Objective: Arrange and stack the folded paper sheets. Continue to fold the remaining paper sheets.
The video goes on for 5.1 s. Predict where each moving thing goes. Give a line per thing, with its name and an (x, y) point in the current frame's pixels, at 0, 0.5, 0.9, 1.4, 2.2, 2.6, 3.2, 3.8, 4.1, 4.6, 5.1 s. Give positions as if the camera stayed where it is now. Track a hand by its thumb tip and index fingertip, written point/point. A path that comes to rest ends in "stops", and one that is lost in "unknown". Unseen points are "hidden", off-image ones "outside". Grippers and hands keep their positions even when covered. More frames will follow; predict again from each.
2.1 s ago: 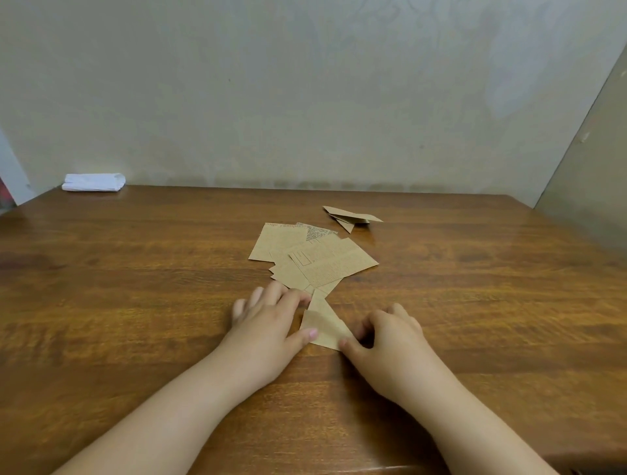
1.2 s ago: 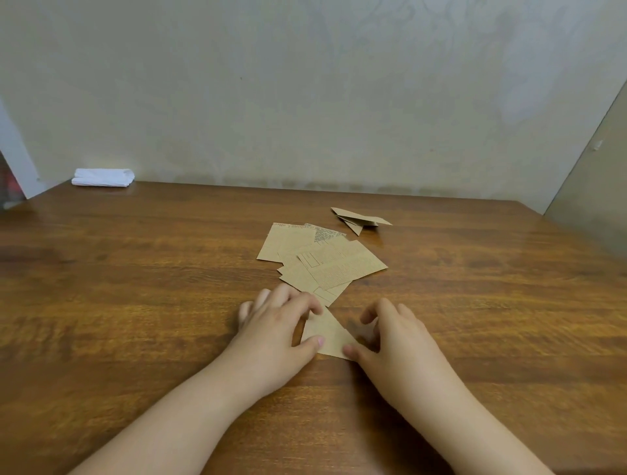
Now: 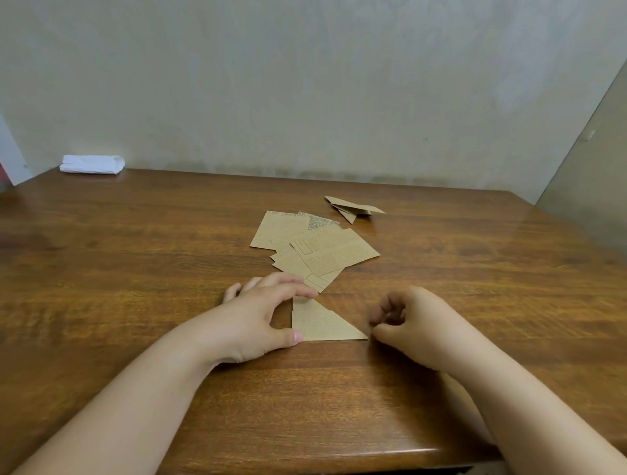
brown paper folded into a triangle: (319, 324) (314, 316) (323, 320) (322, 314) (322, 320) (373, 213) (353, 211) (361, 204) stops
brown paper sheet with printed box: (334, 251) (334, 251) (334, 251) (334, 251) (334, 251) (334, 251) (334, 251) (336, 247) (341, 245) (384, 217) (323, 191)
left hand: (305, 331)/(324, 289) (309, 328)/(310, 249) (276, 308)/(318, 321) (322, 326)/(330, 322) (289, 325)/(298, 298) (300, 260)/(306, 253) (311, 249)/(320, 247) (313, 261)/(320, 256) (318, 259)/(322, 248) (364, 266)/(373, 187) (308, 221)/(323, 185)
right hand: (365, 324)/(370, 328) (339, 316)/(339, 308) (373, 318)/(340, 319) (313, 327)/(329, 334) (337, 327)/(351, 319) (398, 242)/(399, 236) (378, 214)/(362, 213) (345, 252)/(369, 248) (368, 239)/(376, 246) (399, 243)/(393, 239) (368, 215)/(359, 180)

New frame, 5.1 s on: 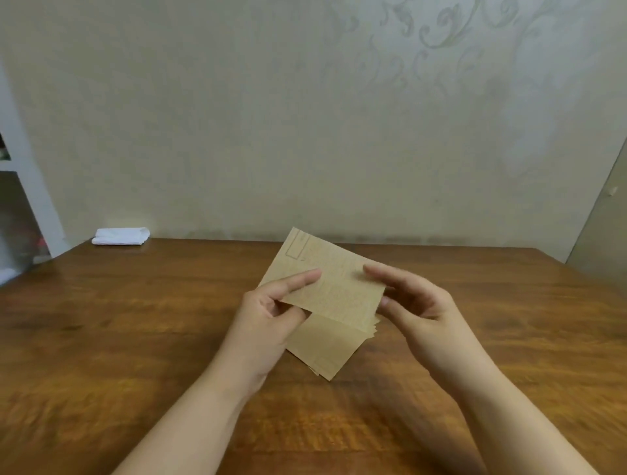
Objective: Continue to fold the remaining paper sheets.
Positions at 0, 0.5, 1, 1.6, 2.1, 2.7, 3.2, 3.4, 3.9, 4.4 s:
brown paper sheet with printed box: (324, 280) (329, 293) (333, 300) (325, 357) (329, 355) (333, 354) (330, 355) (329, 357) (331, 358) (334, 357)
left hand: (313, 305)/(325, 272) (345, 331)/(329, 323) (333, 322)/(296, 294) (337, 355)/(340, 320) (338, 344)/(340, 320) (336, 346)/(340, 320) (337, 344)/(335, 314) (338, 343)/(336, 314) (335, 341)/(339, 320) (334, 341)/(342, 321)
right hand: (374, 299)/(361, 268) (379, 312)/(370, 313) (375, 309)/(378, 313) (357, 338)/(366, 335) (367, 327)/(365, 311) (386, 311)/(377, 319) (381, 311)/(374, 324) (369, 326)/(357, 337) (372, 325)/(365, 337) (383, 315)/(382, 331)

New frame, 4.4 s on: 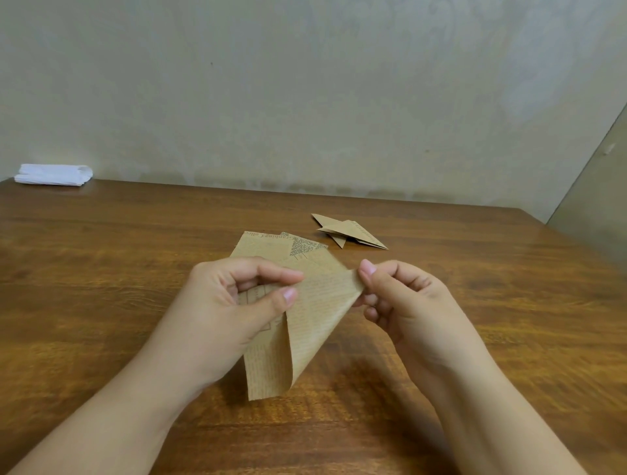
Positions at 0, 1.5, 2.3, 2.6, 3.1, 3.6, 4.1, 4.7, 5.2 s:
brown paper sheet with printed box: (297, 320) (288, 313) (285, 304) (281, 307) (284, 310) (281, 312) (286, 316) (285, 316) (275, 376)
left hand: (300, 300)/(311, 276) (303, 287)/(295, 259) (299, 289)/(288, 251) (289, 279)/(287, 253) (307, 289)/(294, 267) (290, 287)/(293, 260) (293, 298)/(295, 262) (292, 292)/(293, 267) (298, 354)/(302, 315)
right hand: (363, 269)/(361, 289) (355, 276)/(349, 296) (356, 274)/(351, 297) (355, 275)/(349, 297) (355, 273)/(350, 297) (359, 272)/(344, 286) (357, 273)/(343, 284) (358, 275)/(344, 287) (311, 351)/(322, 364)

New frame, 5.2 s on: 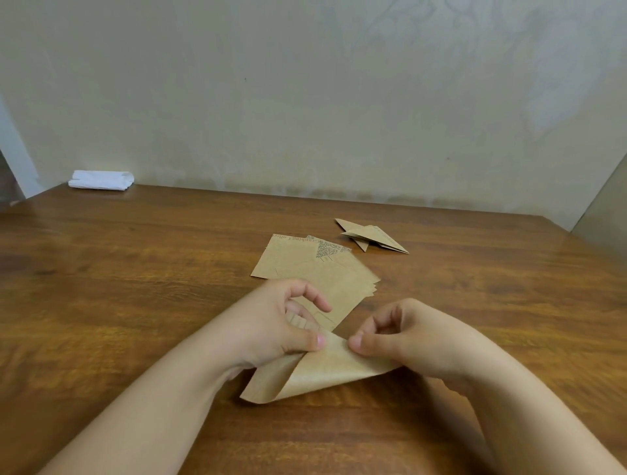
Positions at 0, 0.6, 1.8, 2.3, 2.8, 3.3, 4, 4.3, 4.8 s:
brown paper sheet with printed box: (310, 364) (326, 368) (328, 372) (331, 372) (322, 369) (319, 370) (302, 369) (312, 369) (309, 370)
left hand: (330, 345)/(334, 311) (329, 341)/(334, 346) (334, 365)/(337, 363) (332, 365)/(335, 359) (331, 369)/(334, 367) (319, 374)/(305, 392) (258, 374)/(259, 380) (307, 373)/(302, 384) (291, 390)/(316, 382)
right hand: (342, 344)/(351, 356) (340, 351)/(352, 360) (346, 394)/(338, 399) (369, 376)/(391, 399) (336, 383)/(345, 392) (326, 378)/(349, 395) (330, 375)/(346, 390) (329, 372)/(336, 383) (335, 388)/(357, 396)

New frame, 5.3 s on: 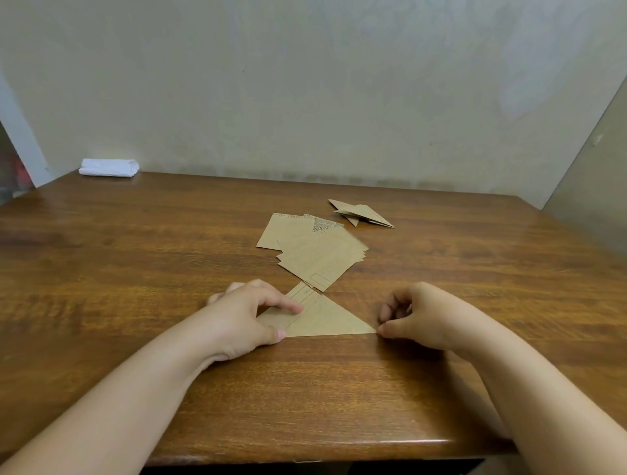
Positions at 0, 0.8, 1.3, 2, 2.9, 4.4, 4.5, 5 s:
brown paper sheet with printed box: (312, 315) (305, 286) (307, 233) (321, 224) (318, 208) (331, 235) (328, 238) (320, 231)
left hand: (288, 329)/(310, 308) (304, 261)/(309, 215) (294, 234)/(293, 230) (281, 232)/(307, 196) (313, 226)/(314, 205) (321, 245)/(316, 246) (324, 249)/(320, 251) (317, 245)/(317, 245)
right hand: (375, 328)/(379, 326) (337, 269)/(335, 267) (346, 253)/(332, 208) (344, 250)/(339, 226) (343, 230)/(351, 221) (340, 236)/(335, 245) (335, 242)/(335, 251) (346, 243)/(337, 249)

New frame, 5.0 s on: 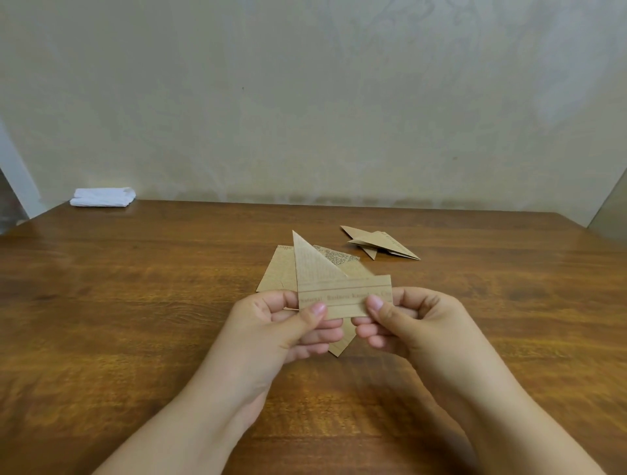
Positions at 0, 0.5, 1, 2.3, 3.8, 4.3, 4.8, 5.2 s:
brown paper sheet with printed box: (333, 286) (339, 376) (336, 401) (339, 402) (336, 402) (344, 250) (313, 264) (319, 263)
left hand: (328, 307)/(329, 301) (319, 353)/(308, 348) (336, 410)/(344, 393) (325, 413)/(343, 390) (320, 428)/(335, 384) (370, 323)/(354, 252) (299, 281)/(331, 261) (304, 293)/(342, 262)
right hand: (368, 305)/(355, 309) (359, 378)/(362, 384) (348, 395)/(385, 374) (391, 401)/(404, 408) (356, 403)/(363, 384) (370, 296)/(376, 287) (352, 312)/(336, 297) (351, 309)/(340, 311)

